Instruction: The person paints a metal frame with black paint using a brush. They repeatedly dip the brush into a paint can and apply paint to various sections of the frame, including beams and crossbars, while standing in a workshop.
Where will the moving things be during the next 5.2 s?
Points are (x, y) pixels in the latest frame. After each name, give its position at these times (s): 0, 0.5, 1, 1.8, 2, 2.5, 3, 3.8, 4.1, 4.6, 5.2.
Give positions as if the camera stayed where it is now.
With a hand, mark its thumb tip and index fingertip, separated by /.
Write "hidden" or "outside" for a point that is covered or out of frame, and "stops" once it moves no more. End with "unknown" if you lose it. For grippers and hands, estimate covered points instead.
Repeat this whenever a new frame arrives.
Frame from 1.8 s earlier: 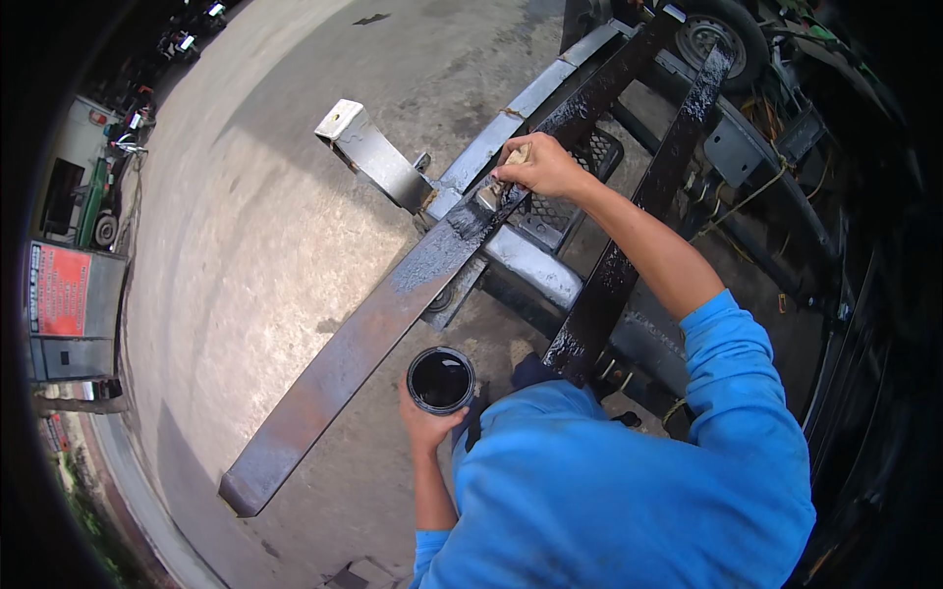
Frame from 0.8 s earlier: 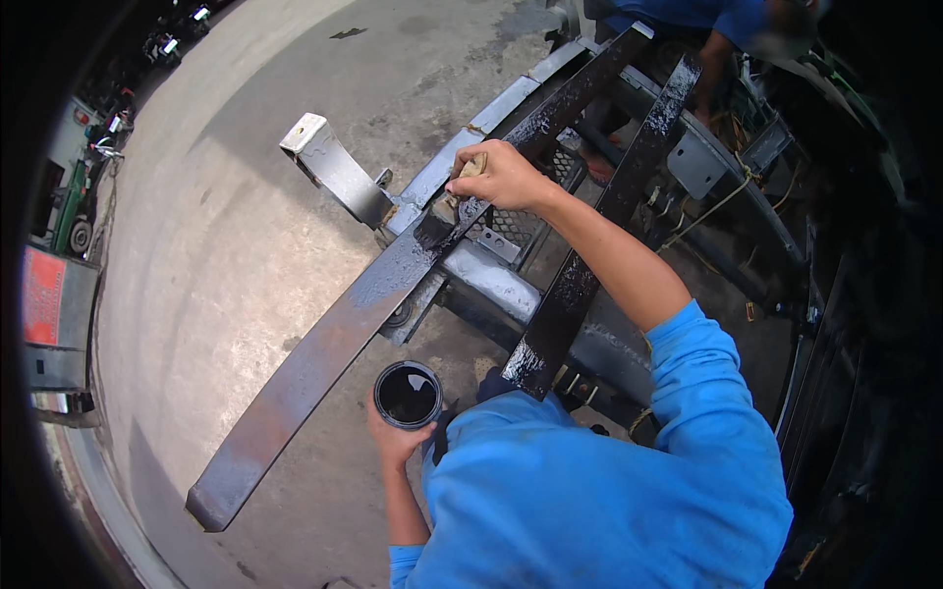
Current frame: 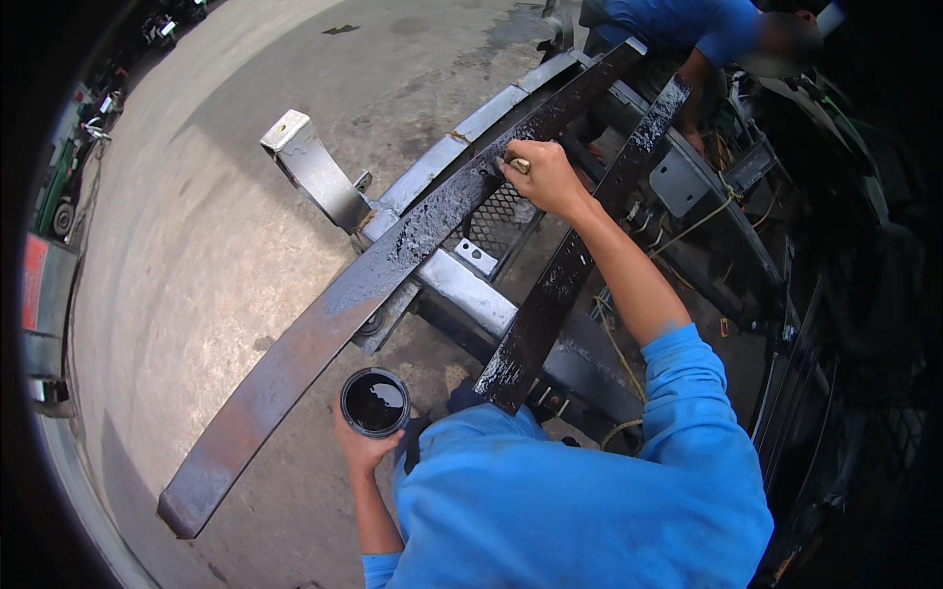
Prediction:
paintbrush with wooden handle: (508, 163) (501, 185) (499, 196) (369, 289) (353, 277) (447, 201) (403, 239) (285, 321) (387, 240) (407, 243) (379, 303)
can of black paint: (374, 403) (371, 405) (373, 401) (372, 407) (367, 402) (355, 428) (343, 452) (341, 483) (339, 489) (333, 485) (341, 473)
left hand: (406, 428)/(348, 387) (402, 429)/(344, 390) (403, 429)/(346, 386) (398, 433)/(349, 392) (392, 430)/(345, 389) (382, 456)/(332, 412) (370, 476)/(322, 438) (366, 503)/(322, 466) (367, 512)/(320, 476) (361, 508)/(314, 471) (373, 496)/(322, 462)
right hand: (502, 167)/(511, 161) (501, 189)/(506, 182) (506, 201)/(500, 187) (376, 288)/(384, 283) (355, 265)/(362, 258) (427, 210)/(442, 200) (392, 231)/(409, 232) (282, 318)/(297, 312) (364, 251)/(376, 242) (398, 255)/(407, 242) (372, 315)/(378, 305)

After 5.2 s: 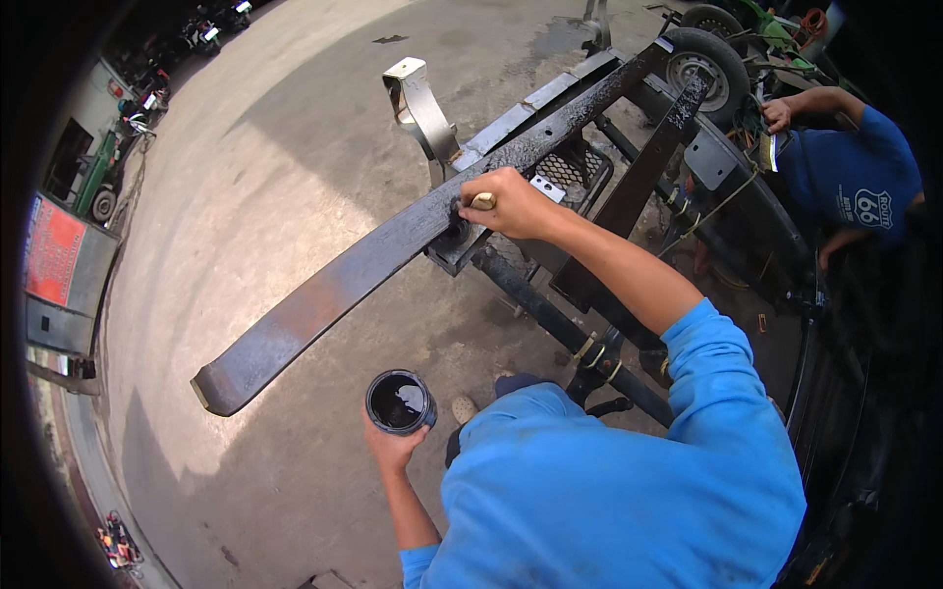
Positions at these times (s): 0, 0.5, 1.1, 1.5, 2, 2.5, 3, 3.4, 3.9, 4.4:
paintbrush with wooden handle: (471, 205) (430, 210) (346, 243) (387, 190) (353, 224) (273, 306) (302, 274) (287, 298) (270, 325) (334, 404)
can of black paint: (399, 402) (400, 399) (374, 388) (345, 399) (344, 413) (360, 428) (364, 423) (356, 424) (360, 410) (350, 411)
left hand: (430, 426)/(379, 393) (436, 416)/(376, 391) (408, 407)/(351, 381) (375, 415)/(323, 389) (372, 431)/(320, 403) (384, 451)/(337, 416) (387, 448)/(343, 409) (382, 449)/(338, 410) (389, 436)/(341, 399) (378, 433)/(319, 406)
right hand: (464, 215)/(470, 207) (420, 208)/(431, 201) (337, 225)/(347, 217) (369, 189)/(381, 177) (337, 204)/(346, 205) (270, 295)/(283, 288) (305, 265)/(320, 271) (290, 306)/(304, 300) (264, 329)/(280, 318) (340, 410)/(341, 398)

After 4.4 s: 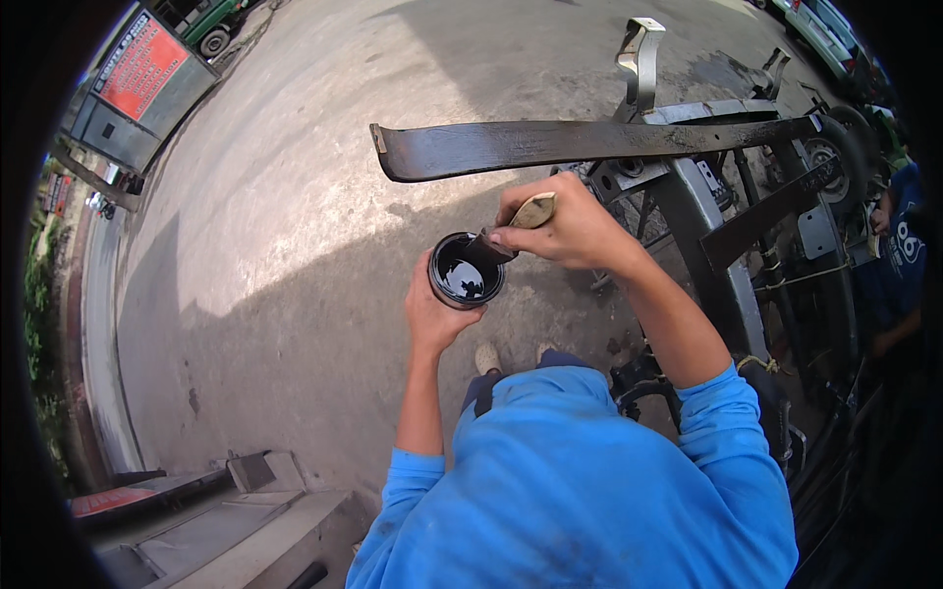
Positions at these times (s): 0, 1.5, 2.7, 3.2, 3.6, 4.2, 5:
paintbrush with wooden handle: (504, 233) (598, 131) (459, 92) (475, 117) (461, 112) (504, 92) (463, 174)
can of black paint: (466, 271) (483, 227) (465, 249) (448, 257) (452, 270) (452, 274) (412, 309)
left hand: (483, 305)/(434, 253) (502, 263)/(459, 207) (485, 285)/(441, 235) (476, 292)/(423, 239) (477, 306)/(427, 256) (476, 309)/(428, 259) (447, 333)/(389, 298)
right hand: (509, 240)/(514, 232) (612, 115)/(616, 121) (454, 87)/(470, 94) (461, 101)/(475, 109) (473, 89)/(485, 97) (506, 66)/(519, 80) (453, 146)/(459, 147)

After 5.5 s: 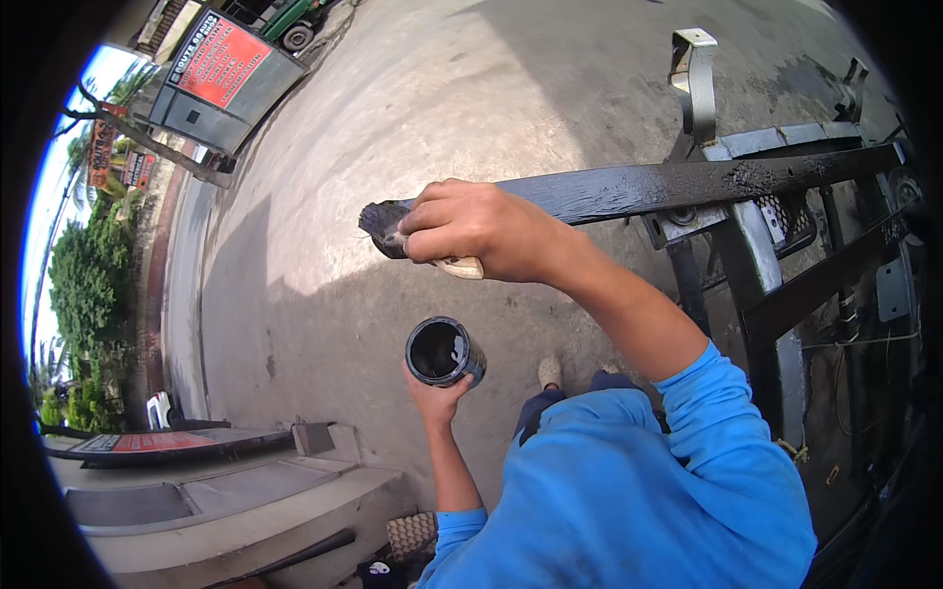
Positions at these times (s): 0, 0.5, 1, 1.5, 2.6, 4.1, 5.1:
paintbrush with wooden handle: (420, 246) (423, 209) (427, 189) (467, 227) (417, 302) (674, 244) (712, 175)
can of black paint: (442, 353) (447, 353) (444, 357) (444, 365) (440, 327) (446, 312) (454, 313)
left hand: (474, 375)/(421, 347) (480, 374)/(425, 349) (477, 377)/(424, 354) (476, 382)/(424, 362) (459, 358)/(425, 312) (457, 347)/(431, 295) (467, 347)/(440, 300)
right hand: (438, 269)/(438, 258) (440, 216)/(430, 204) (443, 201)/(434, 184) (450, 250)/(457, 235) (424, 319)/(425, 325) (657, 232)/(662, 239) (711, 160)/(723, 162)

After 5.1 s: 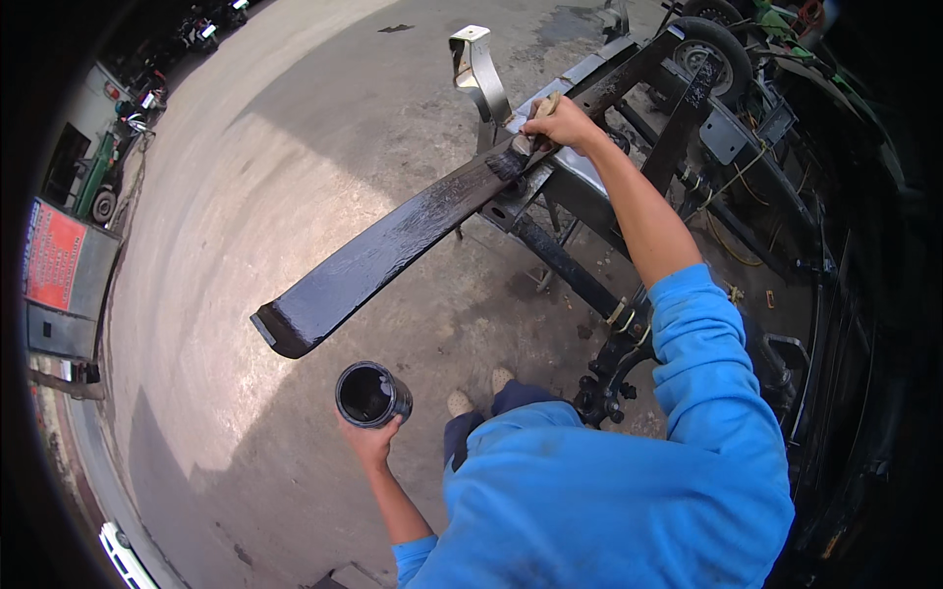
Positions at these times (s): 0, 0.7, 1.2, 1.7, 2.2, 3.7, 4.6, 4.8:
paintbrush with wooden handle: (526, 141) (465, 106) (390, 134) (335, 211) (255, 222) (189, 339) (353, 356) (383, 398)
can of black paint: (370, 395) (344, 349) (333, 327) (363, 312) (342, 293) (348, 334) (365, 355) (387, 392)
left hand: (401, 416)/(349, 391) (366, 373)/(324, 335) (344, 359)/(321, 308) (361, 346)/(355, 285) (325, 316)/(353, 265) (325, 344)/(367, 312) (344, 365)/(383, 335) (367, 402)/(407, 371)
right hand: (520, 130)/(530, 126) (445, 126)/(452, 110) (372, 143)/(389, 138) (329, 178)/(342, 177) (263, 204)/(267, 214) (198, 330)/(186, 338) (344, 363)/(355, 358) (374, 400)/(383, 395)

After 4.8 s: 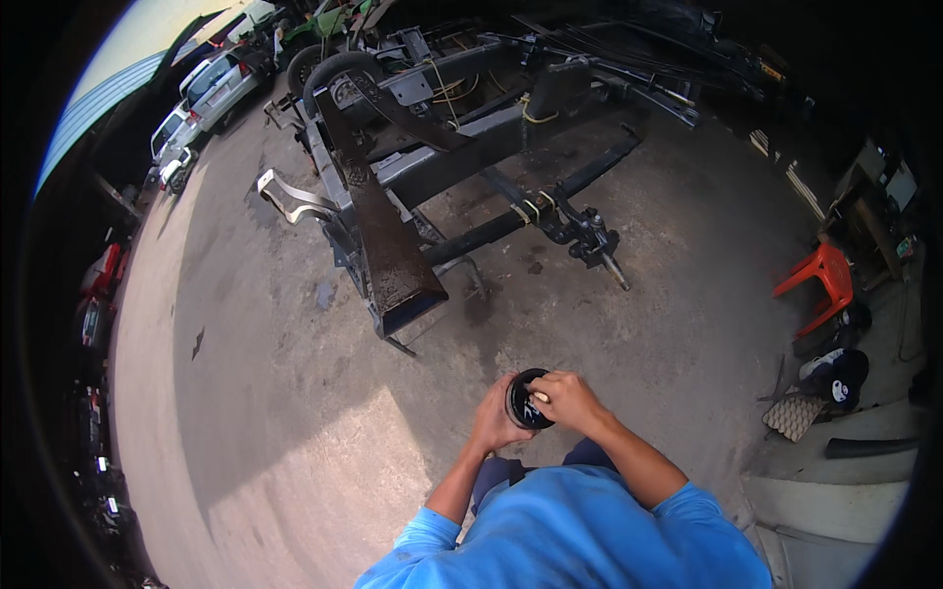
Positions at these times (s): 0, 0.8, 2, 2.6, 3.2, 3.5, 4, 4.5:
paintbrush with wooden handle: (533, 395) (629, 260) (696, 122) (683, 123) (597, 376) (446, 411) (280, 404) (222, 341)
can of black paint: (530, 401) (589, 282) (658, 155) (662, 172) (585, 401) (460, 418) (297, 409) (233, 349)
left hand: (536, 428)/(514, 372) (606, 304)/(563, 265) (675, 171)/(636, 142) (680, 185)/(640, 167) (617, 391)/(558, 413) (488, 423)/(431, 418) (314, 426)/(280, 403) (238, 364)/(226, 341)
right hand: (534, 406)/(530, 394) (637, 253)/(638, 251) (712, 130)/(706, 125) (684, 122)/(680, 120) (606, 370)/(596, 372) (454, 407)/(438, 411) (285, 399)/(276, 397) (223, 342)/(222, 340)

